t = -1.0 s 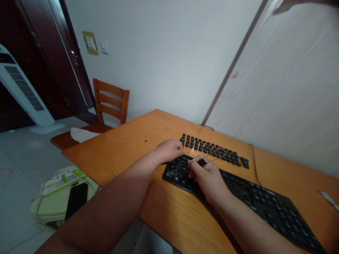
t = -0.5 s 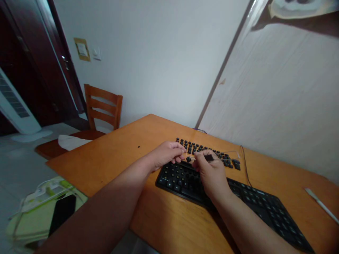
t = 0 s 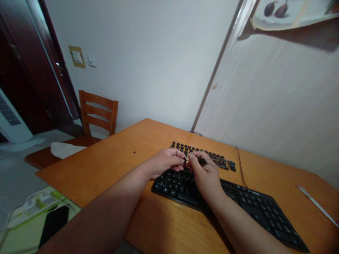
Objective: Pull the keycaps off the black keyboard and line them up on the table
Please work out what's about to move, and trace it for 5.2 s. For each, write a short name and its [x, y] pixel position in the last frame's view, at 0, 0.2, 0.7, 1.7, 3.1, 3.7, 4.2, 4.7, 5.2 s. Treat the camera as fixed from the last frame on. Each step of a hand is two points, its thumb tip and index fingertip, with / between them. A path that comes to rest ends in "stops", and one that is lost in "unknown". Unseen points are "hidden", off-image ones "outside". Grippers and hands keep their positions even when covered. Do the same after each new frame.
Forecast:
wire keycap puller with black handle: [202, 162] [204, 160] [193, 168] [187, 158] [193, 151] [197, 164] [189, 173] [187, 177] [183, 178]
small black keycap: [184, 161] [183, 159] [182, 158] [178, 157] [176, 157] [176, 157] [176, 157] hidden hidden
left hand: [185, 162]/[186, 159] [183, 160]/[183, 156] [182, 160]/[182, 152] [166, 143]/[166, 143] [168, 144]/[169, 145] [175, 148]/[173, 151] [178, 152]/[177, 154] [178, 154]/[177, 155] [179, 155]/[178, 156]
right hand: [192, 155]/[190, 159] [195, 153]/[190, 152] [185, 163]/[184, 159] [183, 158]/[183, 156] [184, 150]/[183, 152] [185, 165]/[187, 168] [180, 176]/[179, 181] [177, 182]/[176, 187] [173, 182]/[175, 189]

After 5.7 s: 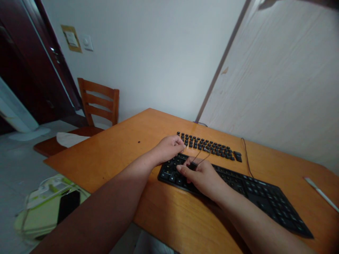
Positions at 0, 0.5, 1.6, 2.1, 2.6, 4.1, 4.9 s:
wire keycap puller with black handle: [193, 167] [196, 165] [213, 153] [209, 155] [202, 160] [193, 151] [192, 151]
small black keycap: hidden hidden [191, 155] [190, 153] [190, 149] [188, 149] [187, 148]
left hand: [185, 148]/[184, 149] [184, 149]/[184, 150] [189, 146]/[188, 149] [191, 150]/[190, 148] [190, 148]/[189, 144] [177, 134]/[176, 136] [178, 135]/[178, 137]
right hand: [179, 167]/[185, 172] [184, 169]/[187, 171] [200, 148]/[200, 156] [199, 148]/[196, 151] [193, 153]/[193, 149] [190, 149]/[190, 148] [189, 150]/[189, 148]

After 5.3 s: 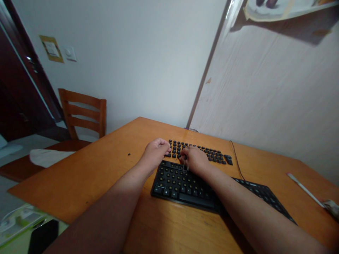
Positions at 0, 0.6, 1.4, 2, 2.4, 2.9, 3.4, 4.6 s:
wire keycap puller with black handle: [185, 159] [208, 153] [197, 178] [191, 180] [187, 181] [188, 181] [192, 176] [205, 166]
left hand: [170, 145]/[170, 147] [173, 149]/[172, 150] [178, 155]/[177, 156] [179, 156]/[178, 157] [178, 156]/[178, 158] [178, 157]/[178, 158] [178, 158]/[178, 159] [182, 160]/[182, 161]
right hand: [182, 158]/[182, 156] [198, 150]/[196, 153] [186, 184]/[186, 188] [182, 188]/[183, 192] [180, 188]/[183, 196] [180, 187]/[184, 195] [178, 180]/[184, 186] [191, 164]/[193, 170]

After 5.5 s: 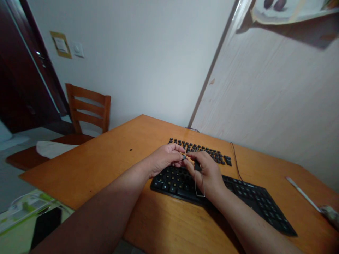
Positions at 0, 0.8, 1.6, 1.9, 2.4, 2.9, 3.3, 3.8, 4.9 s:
wire keycap puller with black handle: [198, 167] [198, 161] [190, 158] [190, 158] [190, 158] [200, 151] [216, 158] [208, 170] [192, 178]
left hand: [184, 158]/[184, 152] [173, 142]/[172, 142] [173, 142]/[172, 145] [173, 143]/[172, 145] [173, 143]/[172, 145] [174, 144]/[173, 146] [176, 148]/[176, 149] [181, 153]/[179, 153] [182, 154]/[180, 156]
right hand: [188, 162]/[186, 157] [193, 157]/[192, 155] [187, 156]/[186, 155] [186, 157]/[186, 155] [186, 156]/[186, 156] [192, 149]/[191, 152] [203, 155]/[205, 160] [195, 175]/[195, 176] [186, 184]/[188, 191]

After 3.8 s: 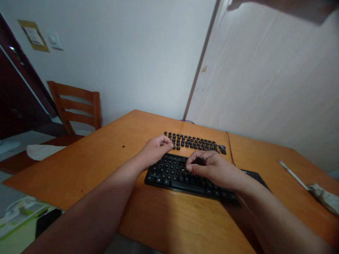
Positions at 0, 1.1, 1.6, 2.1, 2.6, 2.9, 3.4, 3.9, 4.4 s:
wire keycap puller with black handle: [200, 161] [185, 170] [187, 168] [186, 166] [190, 169] [191, 168] [192, 166] [197, 162] [201, 157]
small black keycap: hidden hidden hidden hidden hidden hidden hidden [183, 177] [181, 170]
left hand: [173, 146]/[172, 146] [174, 147]/[173, 149] [174, 148]/[173, 150] [174, 149]/[174, 150] [174, 150]/[173, 150] [175, 150]/[174, 151] [175, 153]/[175, 153] [176, 153]/[175, 153] [181, 154]/[181, 153]
right hand: [187, 166]/[188, 167] [179, 176]/[182, 183] [177, 177]/[181, 181] [176, 172]/[180, 177] [176, 173]/[182, 176] [176, 171]/[183, 175] [179, 170]/[183, 172] [184, 167]/[188, 170] [187, 153]/[190, 160]

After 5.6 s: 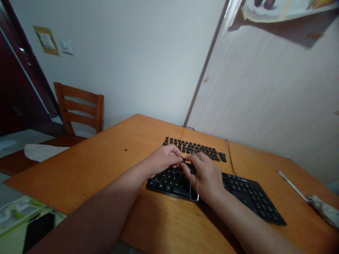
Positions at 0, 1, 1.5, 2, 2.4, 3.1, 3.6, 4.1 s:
wire keycap puller with black handle: [192, 169] [194, 158] [191, 158] [190, 158] [190, 158] [218, 152] [256, 144] [245, 144]
small black keycap: [183, 160] [188, 155] [185, 154] stops
left hand: [183, 160]/[181, 158] [172, 145]/[171, 146] [172, 144]/[171, 146] [173, 144]/[171, 147] [173, 145]/[172, 147] [170, 143]/[169, 145] [161, 126]/[159, 128] [172, 125]/[168, 128]
right hand: [185, 165]/[185, 162] [190, 157]/[189, 156] [188, 155]/[188, 155] [187, 156]/[188, 156] [187, 156]/[188, 156] [209, 147]/[204, 148] [241, 138]/[239, 141] [231, 141]/[230, 143]

